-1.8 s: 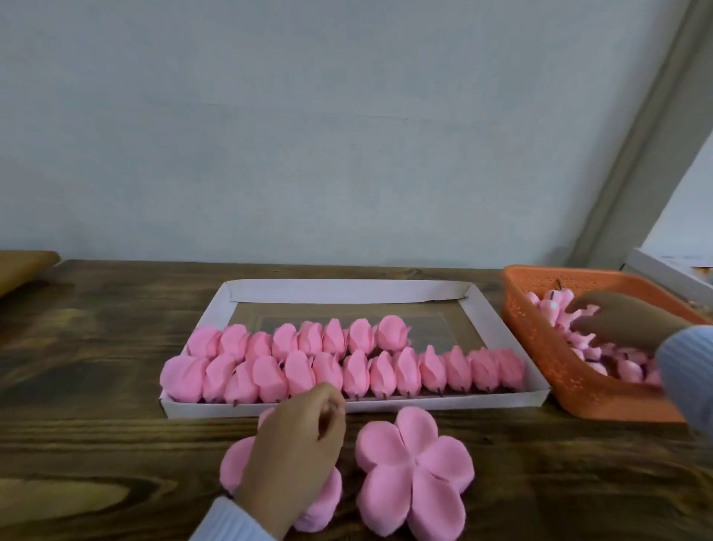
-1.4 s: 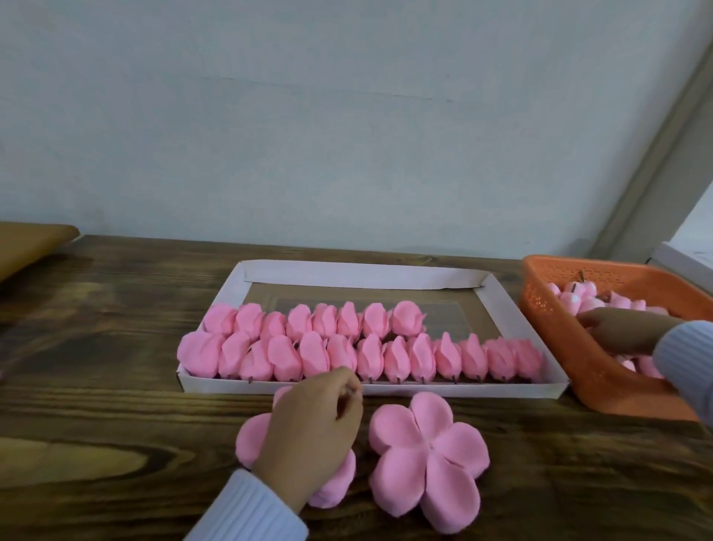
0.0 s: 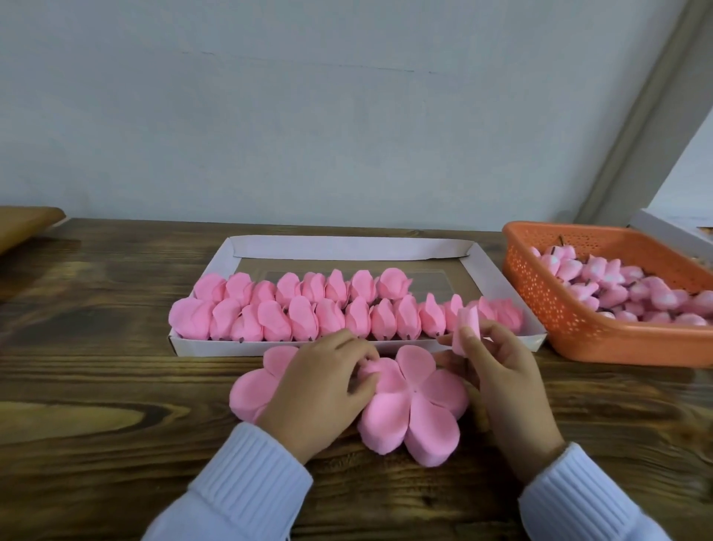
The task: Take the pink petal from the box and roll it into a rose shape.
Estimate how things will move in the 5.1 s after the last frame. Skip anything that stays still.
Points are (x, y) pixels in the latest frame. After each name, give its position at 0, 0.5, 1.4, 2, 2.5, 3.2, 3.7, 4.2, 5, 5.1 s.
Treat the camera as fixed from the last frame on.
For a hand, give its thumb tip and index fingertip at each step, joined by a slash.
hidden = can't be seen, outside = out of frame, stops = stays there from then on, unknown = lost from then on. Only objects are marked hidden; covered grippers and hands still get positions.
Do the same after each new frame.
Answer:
small pink rosebud core with stem: (467, 329) (469, 331) (464, 331) (465, 332) (484, 332) (428, 319) (461, 314) (426, 335) (415, 346) (410, 349)
pink five-petal sheet: (413, 393) (413, 393) (413, 393) (414, 395) (398, 372) (398, 345) (392, 340) (388, 351) (410, 353) (408, 356)
left hand: (377, 370)/(383, 365) (373, 371)/(378, 364) (377, 373)/(371, 371) (368, 369)/(366, 372) (360, 329)/(355, 350) (383, 336)/(411, 331) (391, 329)/(399, 322) (382, 339)/(393, 332) (405, 382)/(440, 362) (407, 390)/(442, 373)
right hand: (461, 324)/(449, 334) (464, 322)/(452, 333) (457, 327)/(451, 328) (459, 326)/(454, 328) (477, 324)/(470, 331) (413, 327)/(411, 321) (446, 319)/(439, 313) (408, 347)/(417, 323) (402, 361)/(402, 330) (398, 363)/(399, 331)

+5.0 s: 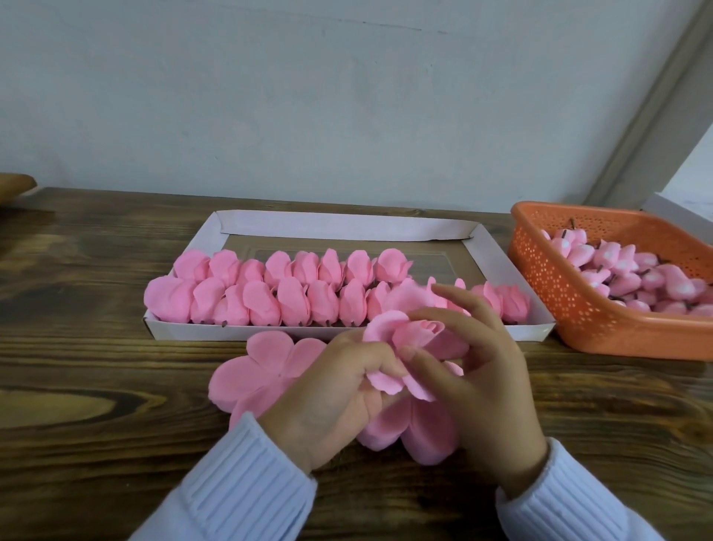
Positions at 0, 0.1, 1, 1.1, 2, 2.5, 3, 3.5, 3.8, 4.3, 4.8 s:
small pink rosebud core with stem: (416, 336) (410, 339) (406, 342) (412, 347) (407, 321) (416, 336) (411, 335) (392, 313) (389, 319) (358, 323) (366, 328)
pink five-petal sheet: (410, 344) (407, 346) (422, 368) (422, 371) (425, 361) (429, 361) (422, 361) (414, 339) (413, 343) (391, 358) (399, 355)
left hand: (404, 376)/(443, 354) (406, 385)/(444, 366) (430, 360)/(446, 351) (434, 366)/(453, 351) (421, 342)/(435, 358) (434, 356)/(442, 330) (437, 350)/(452, 322) (423, 331)/(433, 321) (431, 338)/(446, 318) (396, 316)/(419, 297) (415, 313)/(416, 302)
right hand: (400, 353)/(402, 318) (397, 354)/(398, 319) (436, 330)/(441, 291) (426, 337)/(416, 314) (439, 333)/(438, 328) (427, 328)/(433, 324) (427, 330)/(446, 305) (410, 344)/(414, 311) (416, 340)/(407, 314) (430, 317)/(418, 310) (433, 331)/(429, 323)

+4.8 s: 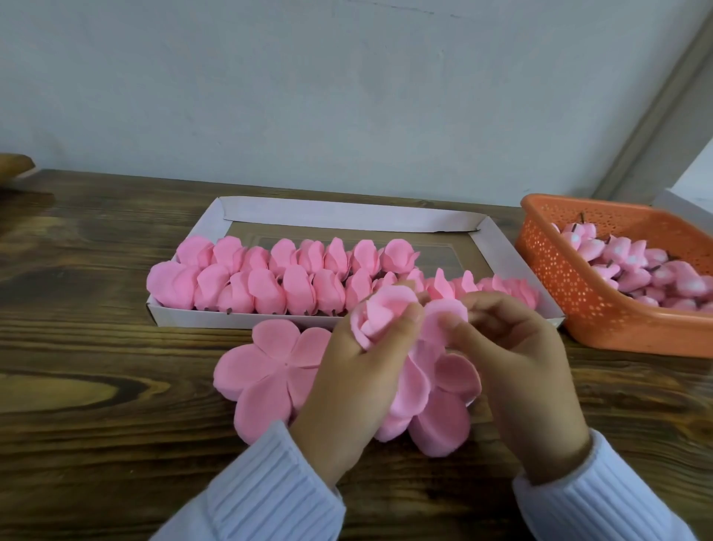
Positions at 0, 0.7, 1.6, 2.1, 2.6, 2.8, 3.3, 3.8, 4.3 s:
small pink rosebud core with stem: (378, 317) (398, 328) (401, 319) (411, 323) (398, 339) (394, 335) (356, 311) (367, 320) (396, 335)
pink five-petal sheet: (410, 346) (420, 339) (416, 328) (425, 333) (414, 354) (411, 352) (391, 348) (396, 332) (417, 336)
left hand: (430, 303)/(429, 292) (444, 317)/(473, 321) (456, 346)/(467, 323) (460, 352)/(461, 302) (465, 368)/(470, 326) (451, 344)/(469, 327) (399, 290)/(434, 274) (421, 296)/(431, 262) (450, 324)/(470, 327)
right hand: (446, 321)/(442, 313) (450, 318)/(452, 322) (417, 338)/(425, 301) (402, 349)/(396, 319) (408, 365)/(378, 343) (400, 358)/(380, 332) (420, 327)/(409, 315) (421, 337)/(434, 316) (438, 325)/(467, 308)

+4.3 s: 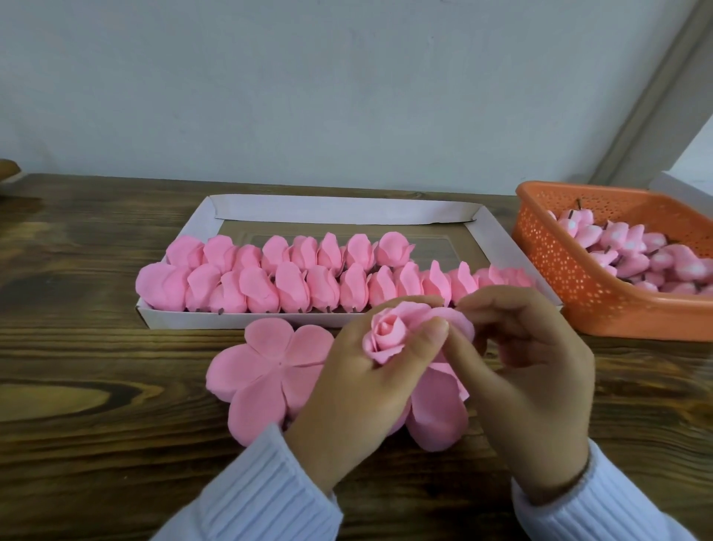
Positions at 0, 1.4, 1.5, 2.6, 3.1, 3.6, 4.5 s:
small pink rosebud core with stem: (389, 330) (372, 326) (370, 323) (369, 322) (394, 334) (350, 311) (367, 326)
pink five-petal sheet: (410, 331) (388, 328) (387, 325) (389, 322) (410, 336) (367, 315) (376, 330)
left hand: (442, 318)/(464, 319) (433, 317)/(457, 311) (426, 311)/(455, 306) (423, 305)/(451, 309) (456, 338)/(470, 353) (437, 326)/(420, 331) (449, 331)/(461, 333)
right hand: (431, 319)/(460, 301) (406, 341)/(380, 311) (409, 336)/(388, 312) (443, 320)/(484, 295) (463, 316)/(485, 296) (411, 328)/(397, 349) (410, 337)/(381, 385)

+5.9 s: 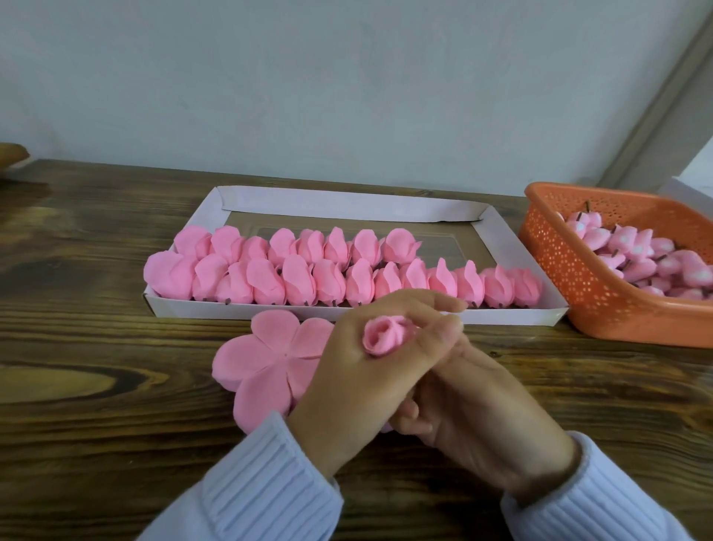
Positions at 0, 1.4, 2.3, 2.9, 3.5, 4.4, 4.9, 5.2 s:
pink five-petal sheet: (388, 336) (222, 288) (242, 291) (300, 304) (353, 281) (399, 307) stops
pink five-petal sheet: (281, 359) (287, 362) (317, 310) (440, 302) (452, 295) (448, 310) (440, 305) (439, 302)
left hand: (464, 319)/(471, 346) (183, 239)/(212, 262) (209, 239)/(233, 266) (266, 242)/(295, 291) (331, 226)/(370, 271) (375, 263)/(405, 244) (370, 268)/(408, 240) (380, 263)/(405, 224)
right hand: (404, 335)/(375, 349) (300, 387)/(313, 384) (370, 305)/(354, 298) (450, 299)/(475, 288) (452, 302)/(500, 258) (442, 309)/(446, 292) (431, 303)/(447, 271) (430, 304)/(454, 267)

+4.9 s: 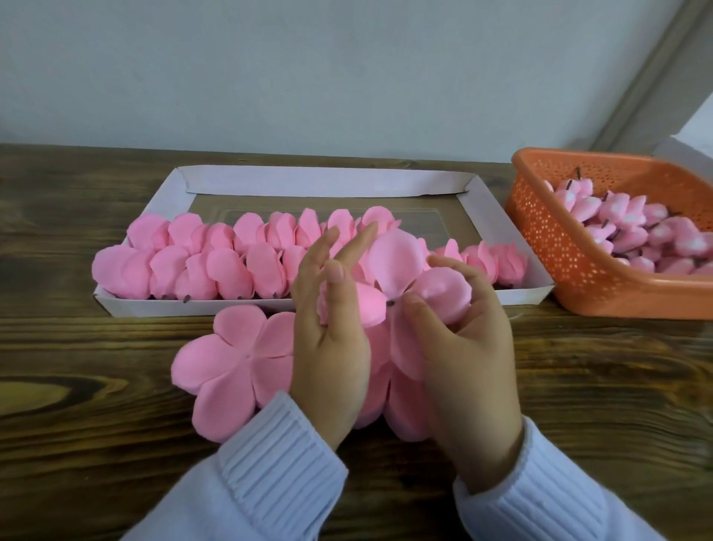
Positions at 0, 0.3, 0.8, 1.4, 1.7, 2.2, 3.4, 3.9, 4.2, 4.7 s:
small pink rosebud core with stem: hidden hidden hidden hidden hidden hidden (431, 265) (412, 262) (381, 295) (343, 278)
pink five-petal sheet: (363, 305) (365, 303) (378, 304) (368, 293) (364, 294) (366, 291) (425, 288) (413, 286) (393, 305) (356, 276)
pink five-petal sheet: (409, 301) (405, 299) (416, 320) (402, 332) (400, 333) (400, 334) (413, 342) (408, 342) (411, 363) (394, 316)
left hand: (328, 263)/(376, 226) (338, 259)/(368, 210) (355, 265)/(345, 207) (352, 267)/(329, 210) (349, 267)/(363, 229) (346, 265)/(343, 221) (344, 232)/(430, 232) (388, 348)/(458, 268) (457, 354)/(462, 287) (407, 261)/(426, 248)
right hand: (404, 293)/(421, 258) (402, 296)/(427, 255) (408, 304)/(432, 257) (381, 314)/(398, 272) (364, 313)/(389, 268) (364, 312)/(388, 257) (433, 288)/(395, 245) (419, 282)/(385, 259) (396, 309)/(367, 281) (407, 287)/(386, 280)

